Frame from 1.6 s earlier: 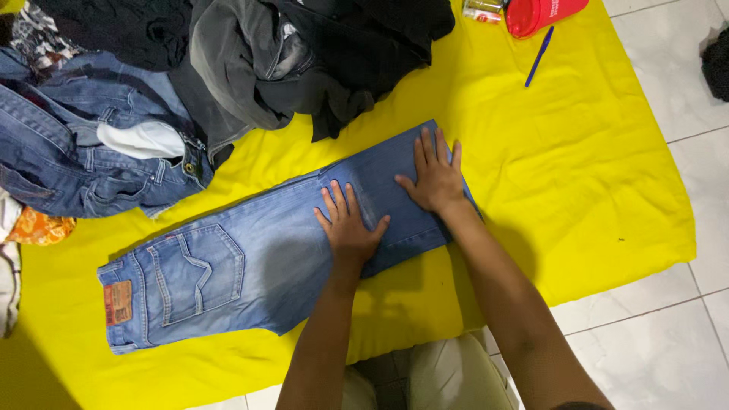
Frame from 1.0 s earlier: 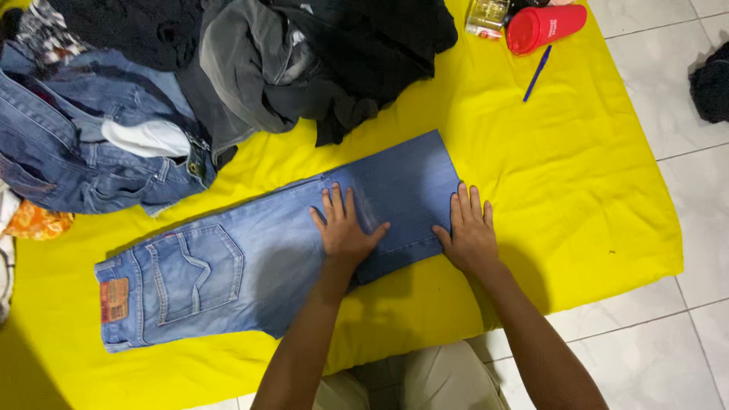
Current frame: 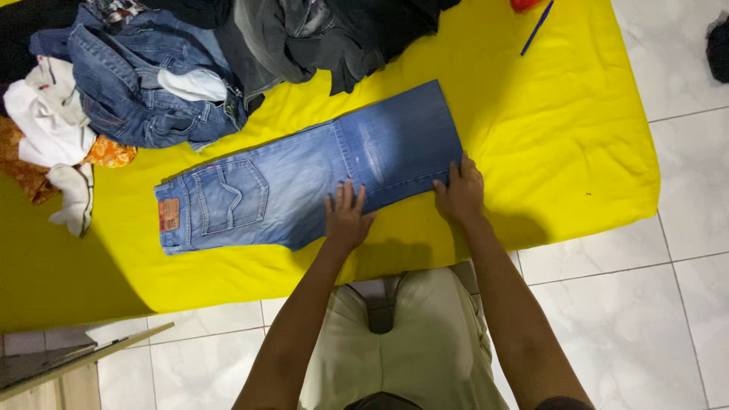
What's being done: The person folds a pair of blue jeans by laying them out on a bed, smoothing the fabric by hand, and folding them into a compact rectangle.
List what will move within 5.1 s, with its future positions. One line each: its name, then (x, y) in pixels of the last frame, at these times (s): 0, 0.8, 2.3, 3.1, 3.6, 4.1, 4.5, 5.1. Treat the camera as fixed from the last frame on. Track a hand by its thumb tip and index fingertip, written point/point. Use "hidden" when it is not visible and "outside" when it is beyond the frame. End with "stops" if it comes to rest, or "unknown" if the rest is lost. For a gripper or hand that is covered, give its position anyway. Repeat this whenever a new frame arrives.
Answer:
faded blue jeans with a brown leather patch: (317, 179) (322, 174) (328, 185) (348, 167) (360, 170) (356, 182) (346, 173) (346, 181)
left hand: (373, 216)/(358, 186) (368, 245)/(356, 217) (366, 231)/(356, 208) (254, 238)/(227, 229) (255, 222)/(248, 219) (298, 229)/(257, 226) (428, 211)/(411, 175) (418, 181)/(404, 148)
right hand: (436, 183)/(456, 160) (452, 161)/(457, 163) (434, 161)/(440, 165) (475, 187)/(481, 179) (495, 193)/(495, 188) (498, 197)/(497, 185) (484, 196)/(485, 184) (423, 192)/(437, 169)

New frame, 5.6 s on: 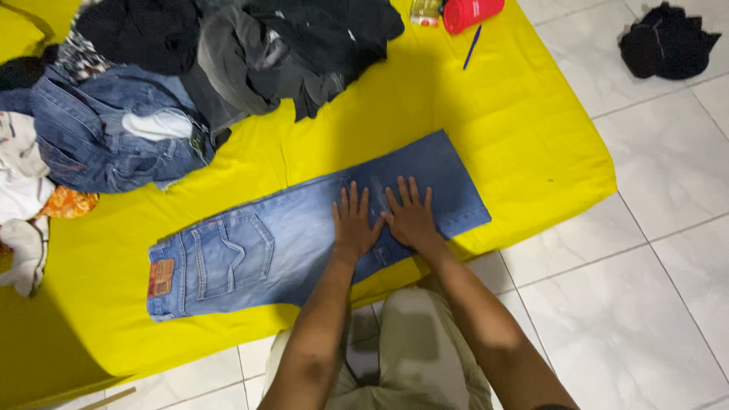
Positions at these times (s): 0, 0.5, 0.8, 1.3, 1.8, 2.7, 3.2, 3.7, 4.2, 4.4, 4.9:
faded blue jeans with a brown leather patch: (319, 231) (319, 231) (319, 231) (318, 225) (316, 232) (268, 255) (274, 252) (280, 240) (282, 246) (277, 250) (268, 248)
left hand: (384, 216)/(364, 188) (381, 217)/(361, 188) (379, 227)/(357, 200) (371, 293)/(355, 263) (363, 275)/(352, 253) (316, 189)/(344, 187) (297, 194)/(323, 190) (244, 229)/(262, 222) (262, 220)/(279, 213) (262, 222)/(275, 221) (275, 256)/(257, 247)
right hand: (383, 212)/(389, 187) (416, 174)/(431, 148) (429, 207)/(454, 182) (469, 214)/(482, 213) (457, 202)/(459, 198) (334, 282)/(329, 266) (303, 298)/(296, 277) (332, 278)/(336, 263) (366, 246)/(376, 240) (355, 259)/(373, 232) (353, 285)/(352, 250)

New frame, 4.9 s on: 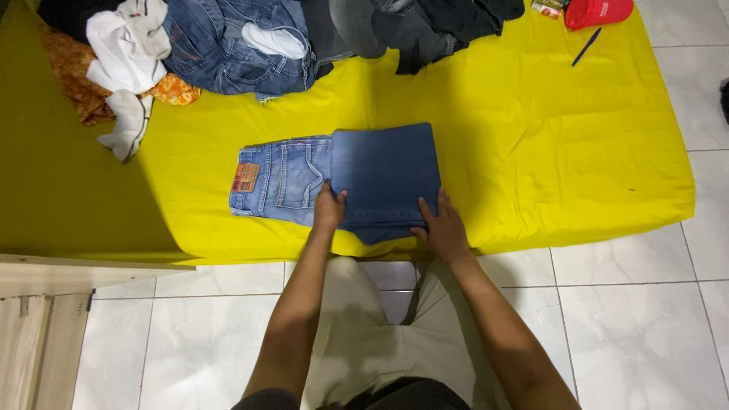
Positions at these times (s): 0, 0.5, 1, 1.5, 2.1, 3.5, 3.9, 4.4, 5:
faded blue jeans with a brown leather patch: (342, 180) (362, 185) stops
left hand: (343, 190)/(328, 179) (362, 189)/(336, 161) (373, 186)/(353, 158) (377, 186)/(352, 159) (390, 187)/(361, 158) (395, 200)/(368, 171) (396, 245)/(375, 204) (387, 257)/(380, 204) (388, 235)/(381, 207)
right hand: (413, 230)/(421, 198) (408, 220)/(417, 198) (365, 173)/(381, 148) (390, 174)/(410, 147) (439, 187)/(457, 182) (424, 224)/(444, 198) (430, 259)/(444, 225) (416, 263)/(428, 227) (464, 239)/(478, 226)

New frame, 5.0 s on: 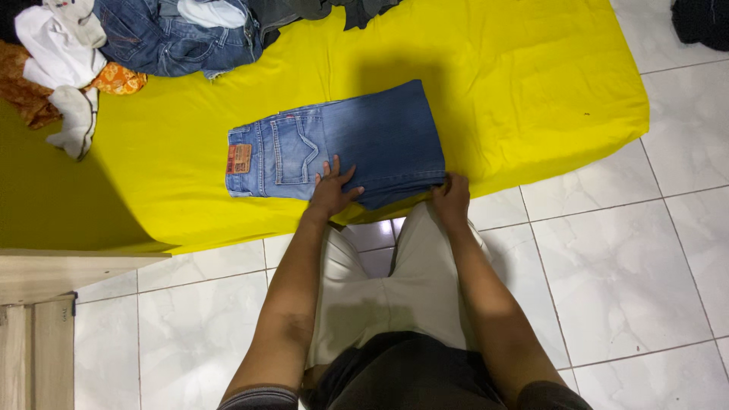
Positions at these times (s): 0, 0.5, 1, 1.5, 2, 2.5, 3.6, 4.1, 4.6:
left hand: (364, 192)/(355, 167) (357, 179)/(356, 172) (360, 182)/(357, 172) (360, 184)/(357, 172) (349, 197)/(356, 172) (341, 196)/(352, 169) (349, 134)/(322, 113) (369, 142)/(343, 113) (373, 151)/(344, 121)
right hand: (438, 188)/(450, 174) (426, 191)/(442, 163) (431, 177)/(443, 154) (431, 183)/(442, 152) (440, 181)/(436, 152) (440, 179)/(435, 156) (418, 166)/(438, 149) (369, 130)/(389, 100) (381, 157)/(402, 127)

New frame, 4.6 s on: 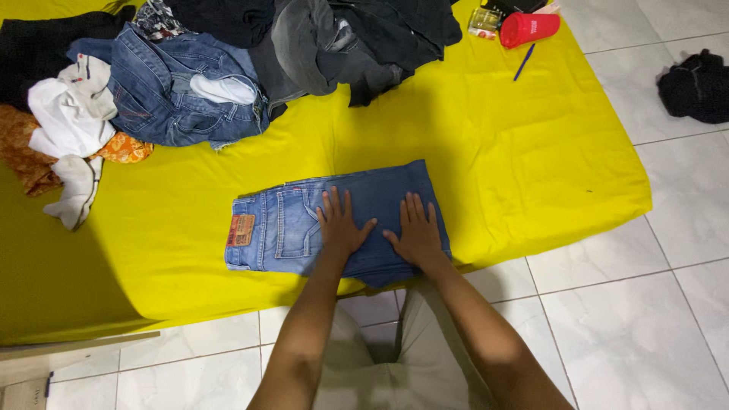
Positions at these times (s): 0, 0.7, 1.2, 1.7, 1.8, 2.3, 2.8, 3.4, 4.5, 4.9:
faded blue jeans with a brown leather patch: (344, 223) (344, 223) (344, 223) (344, 223) (344, 223) (344, 223) (345, 235) (344, 229) (323, 230) (319, 232)
left hand: (376, 222)/(345, 192) (383, 242)/(351, 209) (385, 249)/(351, 214) (370, 215)/(343, 185) (368, 209)/(342, 182) (364, 249)/(337, 223) (353, 228)/(328, 209) (338, 202)/(328, 194) (289, 208)/(329, 205) (290, 232)/(289, 219)
right hand: (384, 229)/(405, 198) (385, 195)/(408, 168) (399, 239)/(426, 208) (403, 248)/(432, 218) (403, 248)/(432, 219) (409, 251)/(434, 224) (433, 250)/(435, 243) (433, 265)/(433, 261) (309, 243)/(327, 229) (343, 247)/(358, 228)

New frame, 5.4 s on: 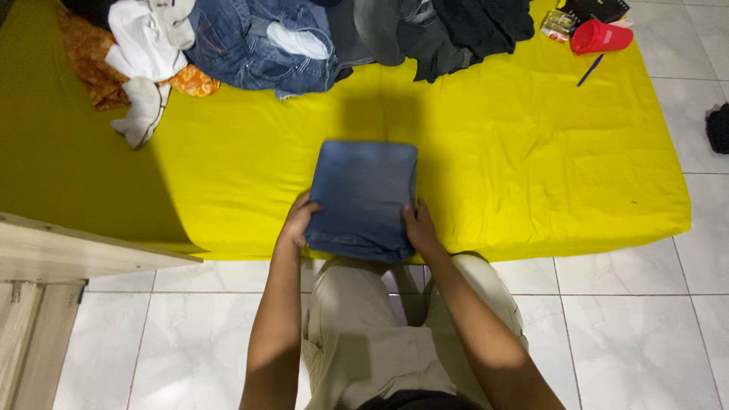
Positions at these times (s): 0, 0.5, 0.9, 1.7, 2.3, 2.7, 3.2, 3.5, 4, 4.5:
faded blue jeans with a brown leather patch: (362, 199) (364, 203) (367, 205) (364, 203) (354, 216) (352, 217) (351, 219) (366, 226) (416, 255) (418, 190)
left hand: (322, 206)/(325, 188) (325, 203)/(319, 195) (344, 190)/(317, 165) (335, 193)/(312, 181) (314, 216)/(297, 214) (312, 227)/(296, 225) (315, 249)/(306, 234) (324, 258)/(311, 235) (349, 255)/(362, 256) (357, 168)/(359, 168)
right hand: (402, 205)/(419, 197) (400, 209)/(415, 210) (386, 195)/(405, 168) (378, 218)/(394, 189) (388, 288)/(392, 246) (403, 265)/(393, 243) (395, 250)/(401, 241) (416, 249)/(411, 240) (493, 238)/(483, 241) (476, 169)/(478, 162)

